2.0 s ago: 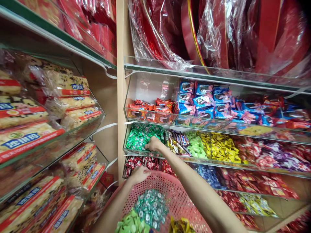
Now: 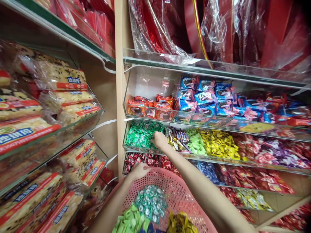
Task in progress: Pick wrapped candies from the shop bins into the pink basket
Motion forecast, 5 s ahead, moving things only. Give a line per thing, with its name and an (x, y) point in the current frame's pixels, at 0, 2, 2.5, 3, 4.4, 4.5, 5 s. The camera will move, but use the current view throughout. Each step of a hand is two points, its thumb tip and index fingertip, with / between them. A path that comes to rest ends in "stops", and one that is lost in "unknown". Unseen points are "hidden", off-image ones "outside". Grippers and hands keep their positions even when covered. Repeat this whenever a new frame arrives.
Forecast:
green and white wrapped candy: hidden hidden hidden hidden (148, 143) (148, 143) (150, 155)

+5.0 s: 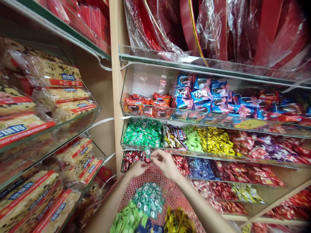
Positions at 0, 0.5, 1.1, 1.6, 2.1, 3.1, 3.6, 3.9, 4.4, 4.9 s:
green and white wrapped candy: hidden hidden hidden hidden hidden hidden hidden (151, 134) (149, 151) (150, 179)

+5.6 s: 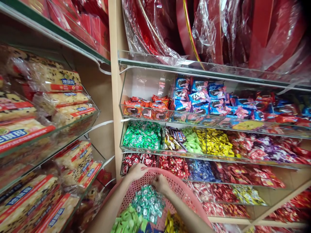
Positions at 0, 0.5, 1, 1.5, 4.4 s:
right hand: (152, 182)/(154, 186) (154, 181)/(156, 186) (144, 160)/(145, 164) (135, 145)/(139, 144) (156, 189)/(157, 190)

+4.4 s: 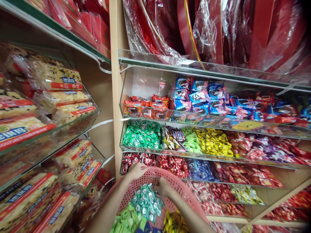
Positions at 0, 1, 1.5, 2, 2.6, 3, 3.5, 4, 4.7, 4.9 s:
green and white wrapped candy: hidden hidden (144, 138) (145, 174) (146, 200) hidden hidden hidden hidden hidden
right hand: (156, 188)/(157, 189) (138, 139)/(143, 139) (143, 140)/(144, 138) (150, 179)/(147, 175) (148, 214)/(147, 203) (150, 216)/(149, 201) (149, 215)/(150, 200) (143, 162)/(144, 160) (145, 140)/(143, 139) (148, 135)/(147, 136)

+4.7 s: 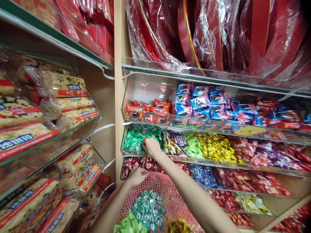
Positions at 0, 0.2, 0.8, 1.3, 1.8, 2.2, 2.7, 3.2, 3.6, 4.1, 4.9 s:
pink perforated plastic basket: (157, 208) (157, 208) (156, 212) (156, 215) (156, 212) (157, 211) (158, 207) (158, 208) (157, 209) (156, 213) (156, 213)
green and white wrapped candy: hidden (147, 140) (145, 156) (148, 205) (150, 205) hidden hidden hidden hidden hidden hidden
green and white wrapped candy: hidden hidden hidden hidden hidden hidden hidden hidden (139, 145) (143, 157) (143, 204)
right hand: (146, 144)/(145, 143) (149, 139)/(148, 140) (149, 155)/(150, 159) (152, 207)/(150, 210) (154, 205)/(153, 205) (144, 174)/(144, 178) (138, 144)/(136, 145) (139, 146)/(135, 145) (141, 145)/(138, 144) (149, 156)/(148, 158) (146, 210)/(143, 210)

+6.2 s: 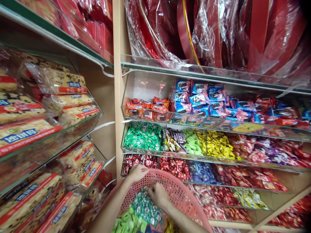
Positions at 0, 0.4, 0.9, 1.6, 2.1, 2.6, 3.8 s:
green and white wrapped candy: hidden hidden hidden hidden hidden (149, 139) (151, 186)
right hand: (149, 189)/(150, 196) (149, 188)/(151, 193) (149, 180)/(152, 192) (151, 144)/(150, 143) (153, 144)/(151, 142) (151, 138)/(150, 139) (153, 182)/(154, 184)

